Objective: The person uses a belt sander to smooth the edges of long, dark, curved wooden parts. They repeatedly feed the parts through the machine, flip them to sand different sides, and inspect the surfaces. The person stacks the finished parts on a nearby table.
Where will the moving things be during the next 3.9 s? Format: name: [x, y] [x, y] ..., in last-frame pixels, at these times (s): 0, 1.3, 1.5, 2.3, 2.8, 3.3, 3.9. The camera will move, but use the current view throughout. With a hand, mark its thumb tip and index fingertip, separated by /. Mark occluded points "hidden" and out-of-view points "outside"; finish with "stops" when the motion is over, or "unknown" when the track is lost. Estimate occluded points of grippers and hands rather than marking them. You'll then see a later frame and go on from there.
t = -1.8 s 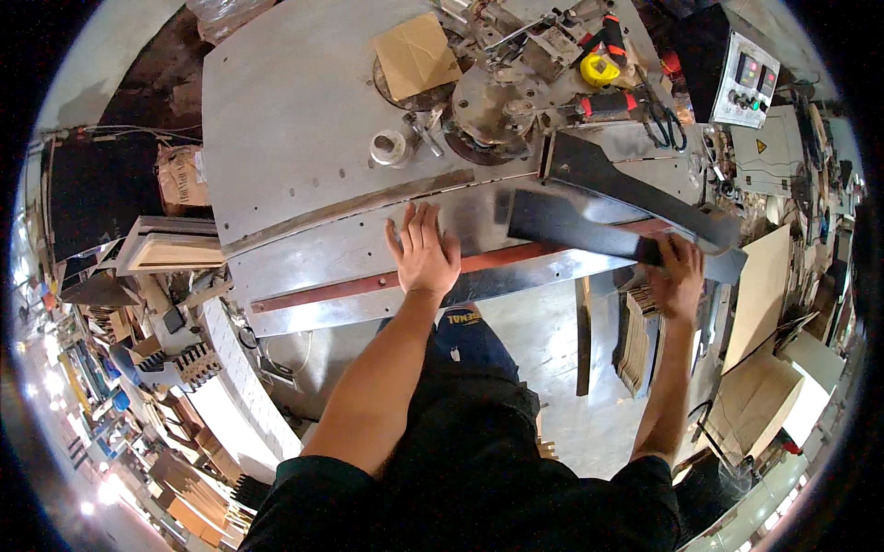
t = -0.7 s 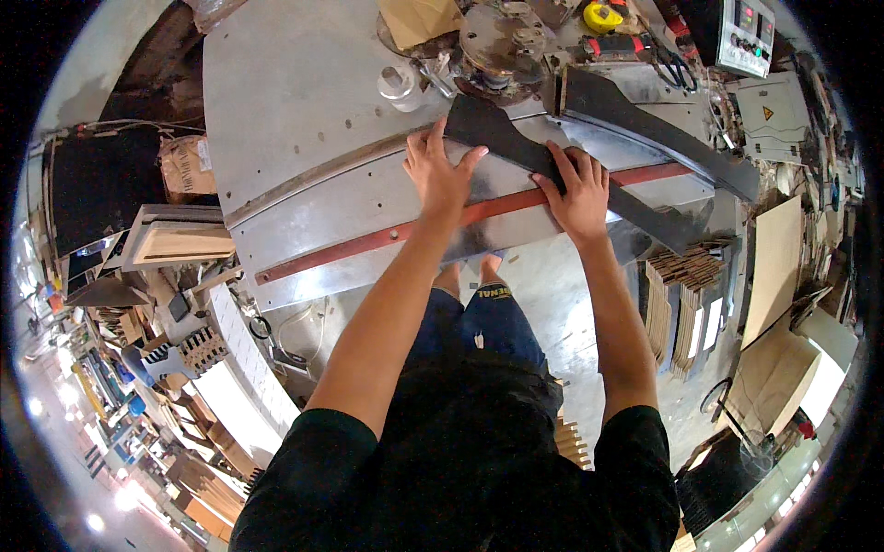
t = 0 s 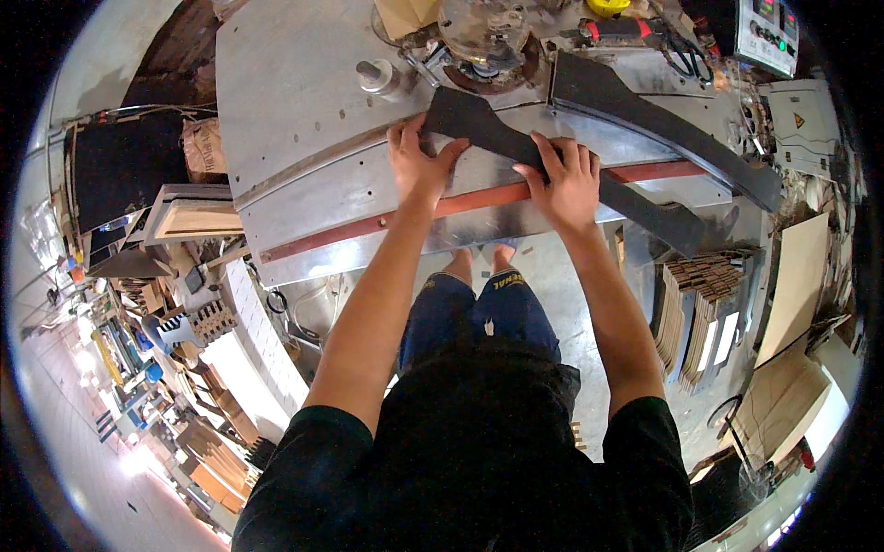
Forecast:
black curved wooden part: [555, 166] [478, 149] [479, 146] [436, 130] [421, 126] [400, 118] [381, 116]
left hand: [465, 143]/[421, 114] [385, 152]/[370, 99] [387, 147]/[378, 106] [377, 128]/[371, 108] [357, 121]/[356, 93] [378, 127]/[372, 95] [347, 125]/[342, 94]
right hand: [523, 167]/[537, 133] [461, 161]/[468, 128] [445, 156]/[455, 123] [409, 135]/[432, 109] [443, 149]/[472, 120] [407, 138]/[423, 91] [471, 161]/[524, 128]

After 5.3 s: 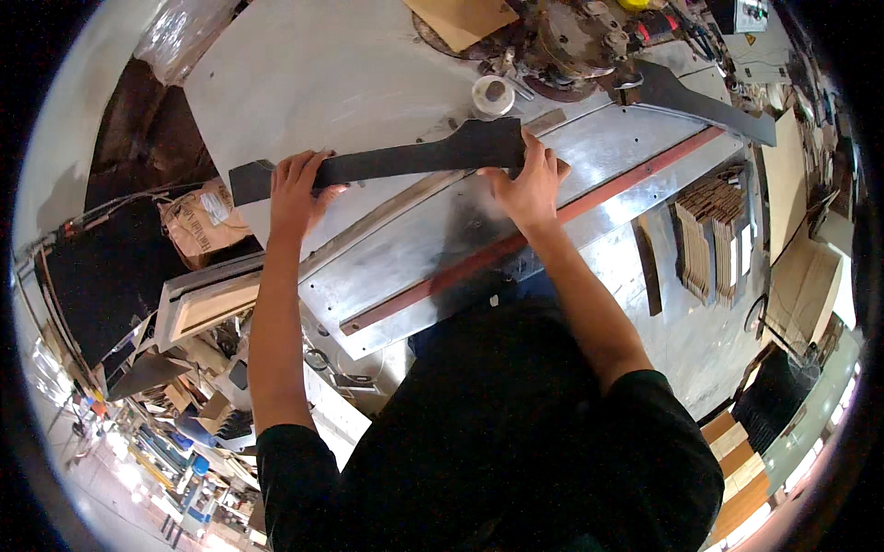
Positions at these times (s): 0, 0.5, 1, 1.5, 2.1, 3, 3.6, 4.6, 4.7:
black curved wooden part: [380, 163] [363, 196] [345, 322] [434, 395] [391, 511] [312, 528] [254, 464] [198, 488] [196, 490]
left hand: [342, 188]/[327, 153] [337, 224]/[312, 200] [355, 358]/[314, 353] [465, 410]/[418, 414] [431, 493]/[411, 488] [311, 523]/[314, 513] [246, 444]/[257, 450] [209, 508]/[195, 494] [209, 512]/[194, 499]
right hand: [481, 169]/[526, 129] [462, 168]/[495, 127] [425, 186]/[377, 153] [451, 384]/[369, 346] outside/[301, 525] [363, 506]/[329, 506] [299, 449]/[264, 438] [256, 473]/[268, 463] [260, 476]/[266, 462]

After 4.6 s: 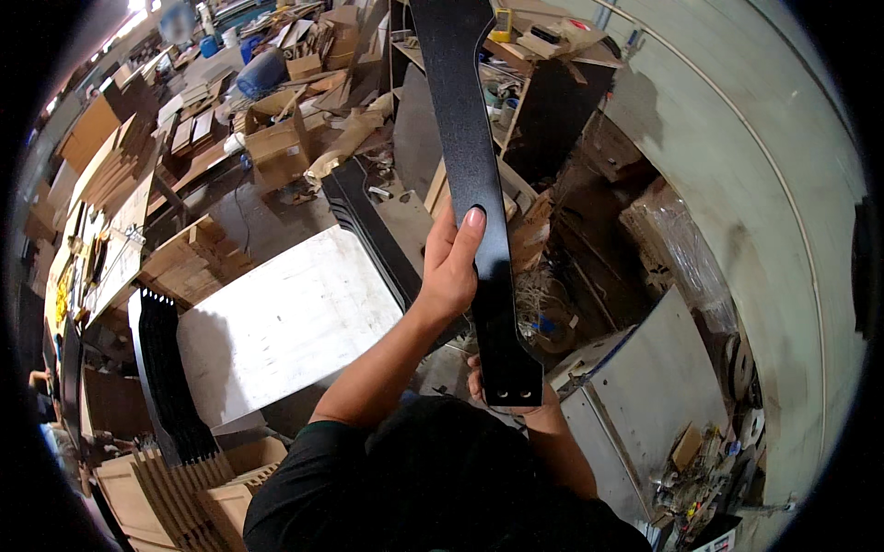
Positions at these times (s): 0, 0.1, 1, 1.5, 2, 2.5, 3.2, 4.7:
black curved wooden part: [477, 193] [487, 193] [503, 230] [505, 227] [494, 278] [486, 297] [471, 269] [432, 255]
left hand: [472, 209]/[483, 185] [483, 215]/[492, 185] [502, 205]/[515, 204] [498, 219]/[509, 207] [521, 232]/[513, 187] [513, 268]/[493, 213] [494, 263]/[475, 219] [432, 198]/[441, 190]
right hand: [526, 364]/[474, 350] [525, 371]/[483, 351] [503, 361]/[497, 324] [517, 328]/[510, 303] [462, 342]/[460, 310] [456, 358]/[465, 334] [451, 356]/[460, 339] [482, 380]/[466, 358]

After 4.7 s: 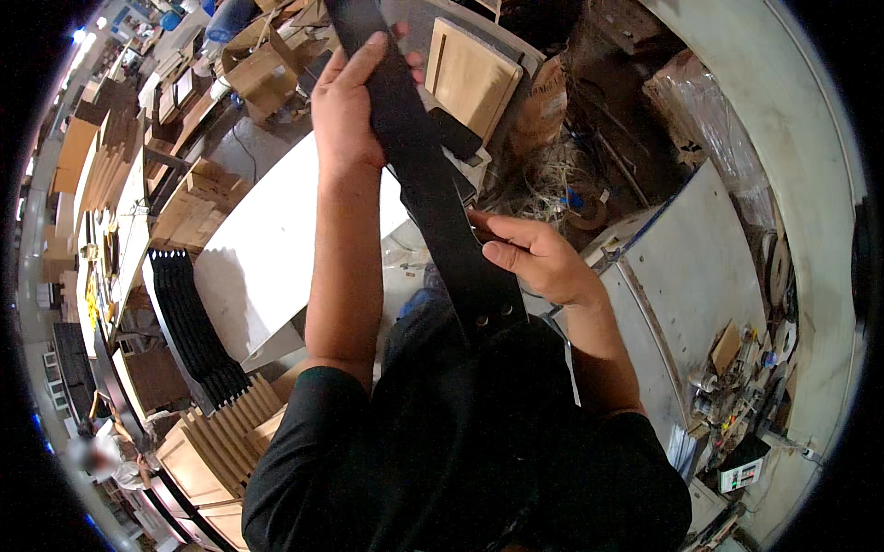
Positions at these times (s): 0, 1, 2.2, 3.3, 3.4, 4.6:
black curved wooden part: [394, 103] [437, 116] [380, 120] [385, 132] [393, 139] [393, 142]
left hand: [379, 41]/[391, 32] [366, 47]/[388, 43] [387, 106]/[341, 110] [388, 111]/[354, 107] stops
right hand: [484, 250]/[464, 226] [506, 208]/[492, 196] [430, 229]/[456, 163] [436, 225]/[453, 171] [438, 220]/[455, 171] [470, 207]/[477, 180]

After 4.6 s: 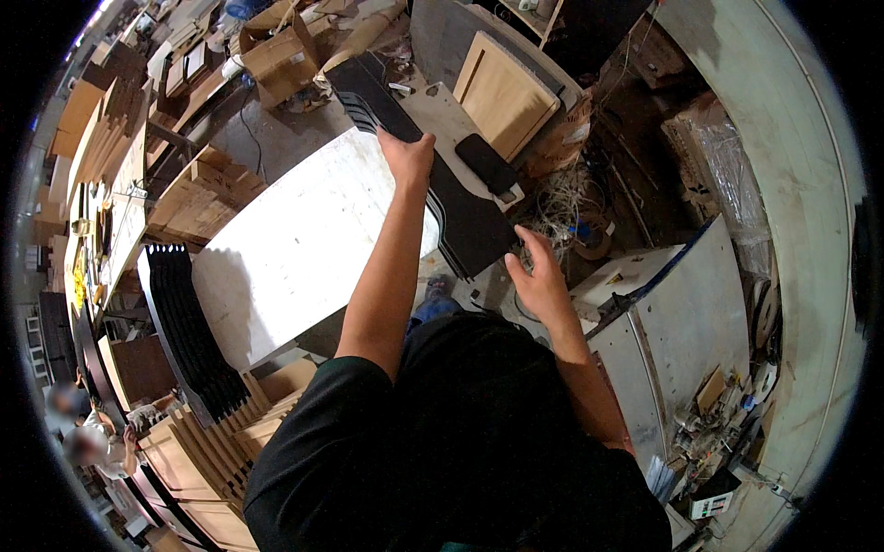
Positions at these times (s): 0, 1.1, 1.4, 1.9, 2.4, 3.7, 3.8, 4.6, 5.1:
black curved wooden part: [428, 166] [436, 138] [448, 139] [440, 141] [434, 143] [406, 168] [407, 167] [400, 183] [409, 176]
stack of black curved wooden parts: [423, 177] [423, 177] [423, 177] [408, 155] [415, 151] [384, 186] [385, 185] [375, 197] [378, 189]
left hand: [428, 134]/[385, 122] [406, 157]/[392, 162] [428, 220]/[429, 226] [457, 252]/[472, 259] [449, 248]/[468, 245] [405, 271]/[426, 272] [404, 275]/[423, 276] [396, 301]/[408, 292] [401, 310]/[410, 290]
right hand: [510, 255]/[518, 226] [536, 198]/[533, 185] [503, 153]/[507, 153] [470, 185]/[469, 200] [463, 187]/[457, 200] [429, 209]/[414, 223] [429, 208]/[412, 223] [421, 220]/[409, 236] [447, 130]/[438, 143]

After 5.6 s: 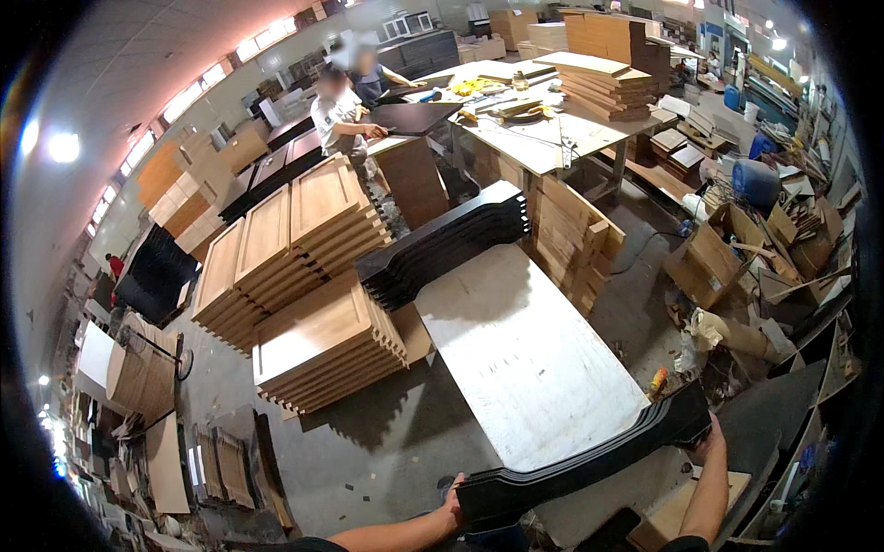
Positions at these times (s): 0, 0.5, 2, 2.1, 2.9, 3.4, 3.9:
black curved wooden part: [594, 472] [590, 472] [563, 453] [542, 442] [425, 381] [430, 345] [448, 321]
stack of black curved wooden parts: [591, 465] [587, 465] [562, 449] [542, 439] [425, 379] [430, 341] [446, 317]
left hand: [462, 474]/[499, 480] [456, 471]/[491, 479] [426, 442]/[463, 455] [410, 430]/[447, 443] [327, 381]/[354, 381] [330, 355]/[365, 364] [348, 335]/[383, 342]
right hand: [706, 407]/[691, 415] [694, 394]/[682, 409] [672, 380]/[663, 392] [652, 372]/[645, 385] [523, 321]/[521, 332] [518, 276]/[515, 288] [529, 253]/[526, 264]

